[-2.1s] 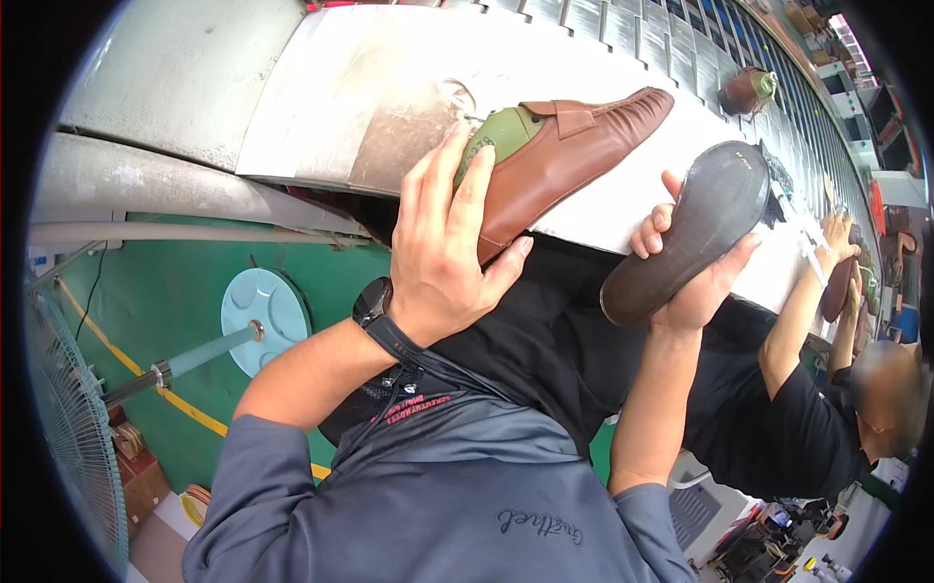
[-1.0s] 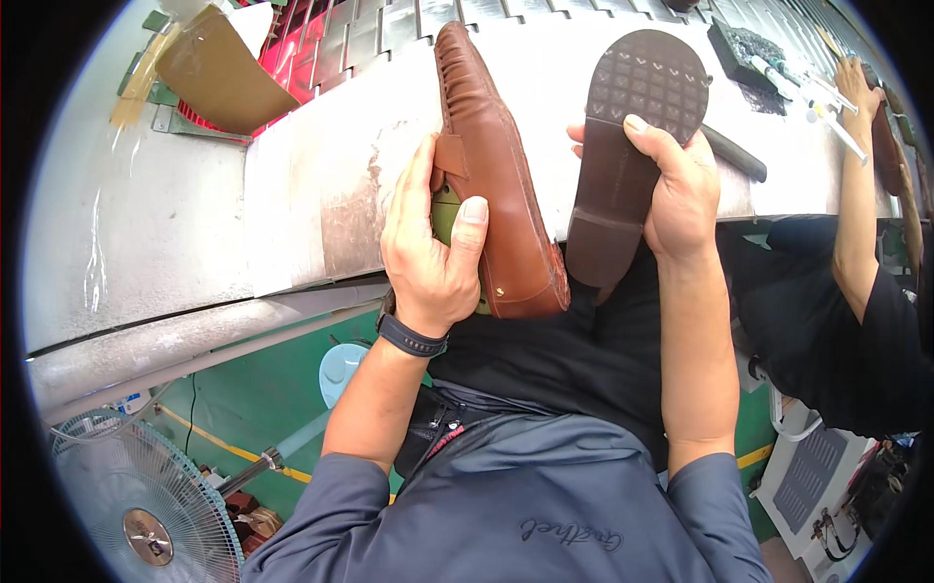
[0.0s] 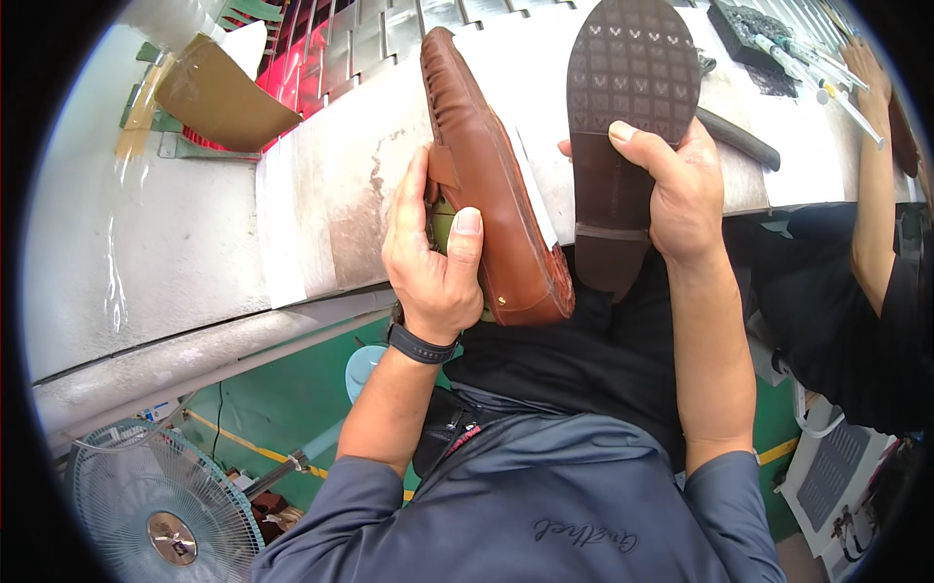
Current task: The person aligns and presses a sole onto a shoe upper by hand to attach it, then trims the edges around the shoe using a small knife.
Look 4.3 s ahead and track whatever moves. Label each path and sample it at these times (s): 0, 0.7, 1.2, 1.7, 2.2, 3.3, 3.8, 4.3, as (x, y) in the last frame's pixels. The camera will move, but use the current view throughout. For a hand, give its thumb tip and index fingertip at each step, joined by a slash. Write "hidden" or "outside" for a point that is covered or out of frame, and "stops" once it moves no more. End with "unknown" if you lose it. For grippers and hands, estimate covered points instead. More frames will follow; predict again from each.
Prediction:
dark brown rubber sole: (625, 143) (598, 126) (592, 130) (599, 132) (615, 139) (491, 426) (455, 367) (458, 366)
left hand: (471, 209)/(422, 152) (453, 201)/(425, 152) (445, 202)/(415, 154) (457, 204)/(420, 153) (480, 208)/(428, 156) (472, 215)/(423, 159) stops
right hand: (613, 129)/(596, 102) (582, 141)/(576, 107) (572, 144)/(569, 112) (581, 143)/(572, 102) (602, 144)/(599, 105) (527, 404)/(531, 387) (477, 360)/(478, 342) (472, 363)/(478, 342)

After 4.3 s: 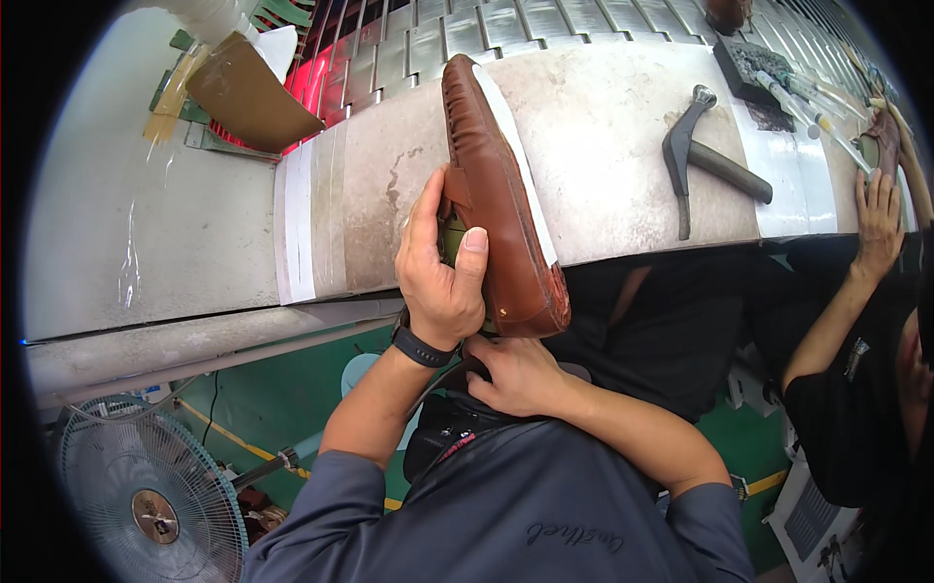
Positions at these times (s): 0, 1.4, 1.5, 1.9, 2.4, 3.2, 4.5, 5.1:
brown leather shoe upper on green last: (498, 204) (505, 207) (506, 207) (514, 204) (513, 202) (515, 186) (540, 80) (451, 19)
dark brown rubber sole: (455, 375) (457, 375) (457, 374) (493, 417) (606, 159) (616, 151) (682, 245) (617, 166)
left hand: (478, 226)/(439, 170) (479, 231)/(445, 170) (480, 232)/(446, 171) (492, 227)/(457, 169) (496, 233)/(456, 175) (551, 170)/(476, 79) outside (578, 426)/outside
right hand: (469, 372)/(476, 352) (470, 372)/(472, 349) (468, 374)/(472, 353) (509, 418)/(518, 403) (608, 111)/(604, 107) (628, 124)/(629, 119) (706, 303)/(662, 235) (616, 284)/(578, 231)

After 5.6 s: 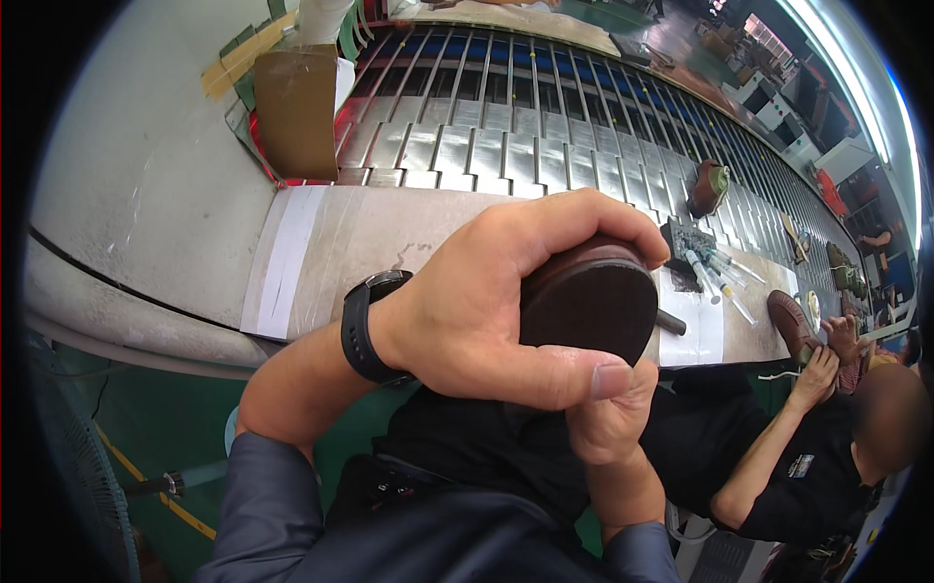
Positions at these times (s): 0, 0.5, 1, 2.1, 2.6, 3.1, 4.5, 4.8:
brown leather shoe upper on green last: (584, 254) (571, 272) hidden (546, 240) (548, 246) (542, 253) (442, 284) (427, 297)
dark brown rubber sole: (588, 318) (567, 350) (550, 305) (619, 235) (622, 229) (610, 243) (421, 341) (398, 352)
left hand: (604, 398)/(645, 246) (592, 310)/(630, 263) (596, 164)/(617, 222) (599, 84)/(647, 123) (629, 121)/(644, 119) (619, 134)/(644, 122) (356, 305)/(414, 253) (367, 304)/(362, 275)
right hand: (581, 382)/(557, 332) (562, 361)/(546, 326) (555, 321)/(532, 304) (641, 233)/(620, 203) (633, 213)/(621, 185) (632, 189)/(616, 174) (441, 360)/(457, 350) (425, 365)/(447, 357)

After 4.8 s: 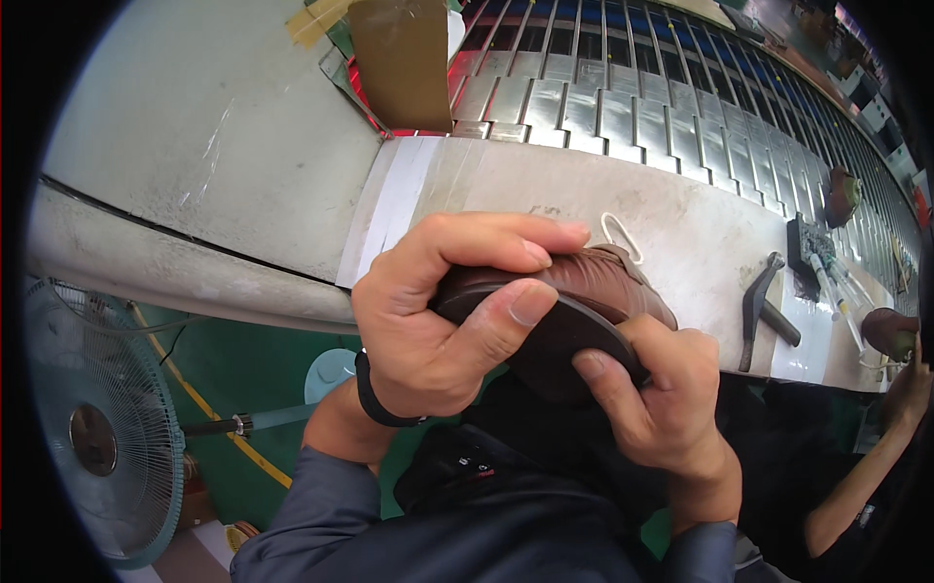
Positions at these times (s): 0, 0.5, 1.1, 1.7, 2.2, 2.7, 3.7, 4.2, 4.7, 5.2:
brown leather shoe upper on green last: (598, 284) (601, 290) (626, 295) (632, 298) (625, 308) (628, 286) (595, 281) stops
dark brown rubber sole: (555, 347) (557, 334) (592, 343) (611, 339) (619, 352) (673, 364) (610, 326) (626, 318) (608, 320) (612, 318)
left hand: (544, 294)/(527, 251) (523, 337)/(524, 279) (555, 335)/(551, 312) (575, 325)/(577, 311) (682, 290)/(675, 229) (706, 228)/(720, 196) (561, 315)/(514, 264) (569, 314)/(518, 264) stops
right hand: (572, 358)/(598, 352) (587, 341)/(616, 341) (606, 351)/(628, 346) (627, 350)/(643, 340) (716, 377)/(734, 350) (729, 407)/(786, 354) (662, 347)/(694, 276) (555, 367)/(605, 280) (496, 393)/(528, 300) (519, 383)/(560, 289)

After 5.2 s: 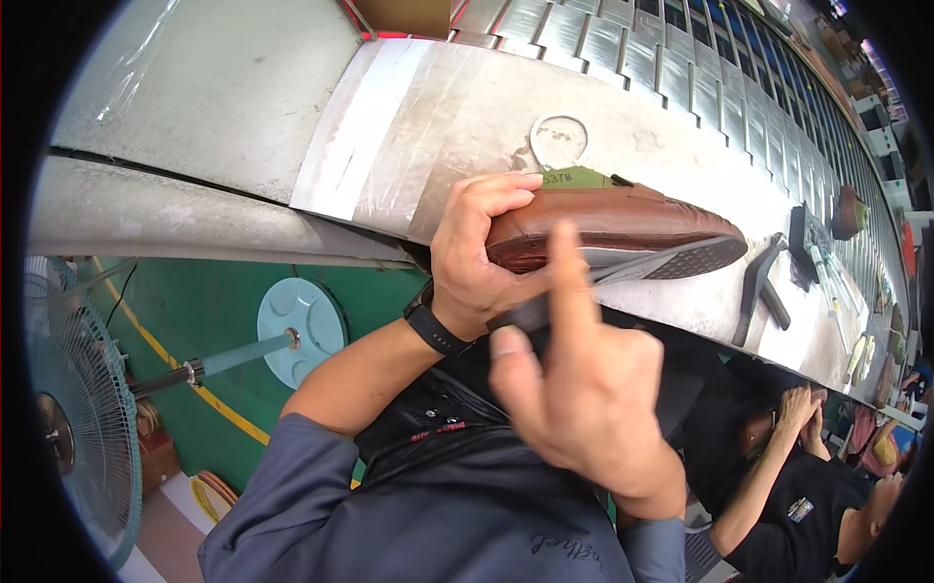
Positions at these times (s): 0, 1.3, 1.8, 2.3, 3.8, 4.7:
brown leather shoe upper on green last: (606, 226) (842, 247) (845, 274) (848, 277) (717, 279) (597, 253)
dark brown rubber sole: (625, 268) (809, 361) (831, 327) (832, 313) (653, 442) (594, 308)
left hand: (573, 252)/(528, 190) (805, 331)/(890, 182) (773, 398)/(896, 212) (792, 396)/(895, 219) (668, 474)/(710, 370) (584, 339)/(570, 263)
right hand: (514, 336)/(575, 226) (750, 396)/(872, 322) (743, 324)/(883, 269) (759, 303)/(878, 256) (626, 400)/(726, 327) (610, 321)/(632, 279)

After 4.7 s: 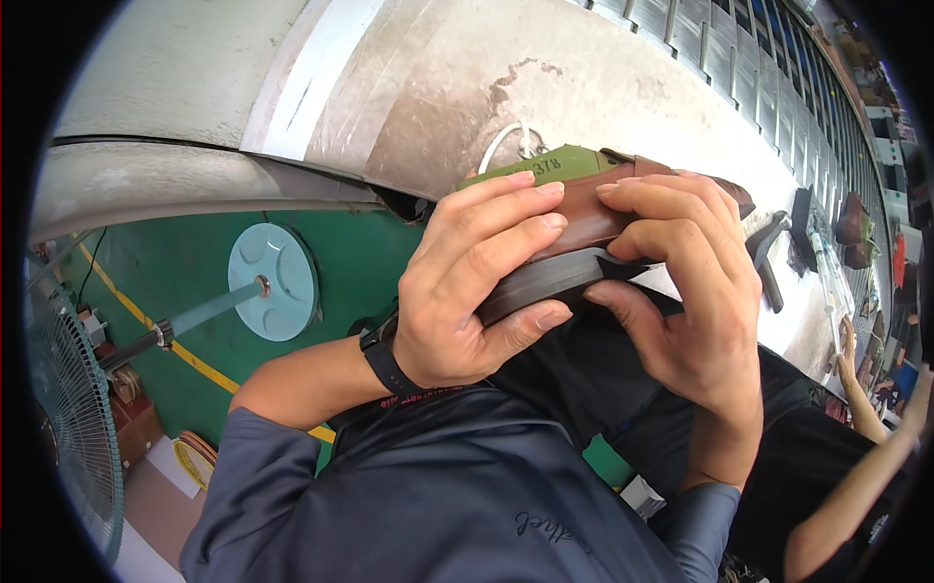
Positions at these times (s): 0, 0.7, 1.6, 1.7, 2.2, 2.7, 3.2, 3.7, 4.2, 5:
brown leather shoe upper on green last: (591, 207) (609, 198) (610, 210) (621, 212) (688, 222) (680, 218) (680, 223) stops
dark brown rubber sole: (584, 271) (590, 255) (615, 260) (626, 255) (698, 261) (696, 257) (692, 263) (692, 268) (691, 274) (678, 283)
left hand: (569, 307)/(559, 216) (551, 272)/(567, 205) (556, 254)/(598, 203) (558, 251)/(594, 192) (634, 305)/(677, 189) (638, 291)/(687, 158) (642, 282)/(684, 150) (644, 282)/(681, 150) (639, 287)/(686, 155) (645, 287)/(687, 157)
right hand: (600, 287)/(633, 243) (644, 267)/(678, 220) (617, 270)/(649, 239) (631, 265)/(669, 216) (833, 171)/(753, 128) (773, 122)/(744, 124) (767, 130)/(744, 134) (750, 150)/(747, 137) (759, 166)/(754, 146) (718, 176)/(731, 162)

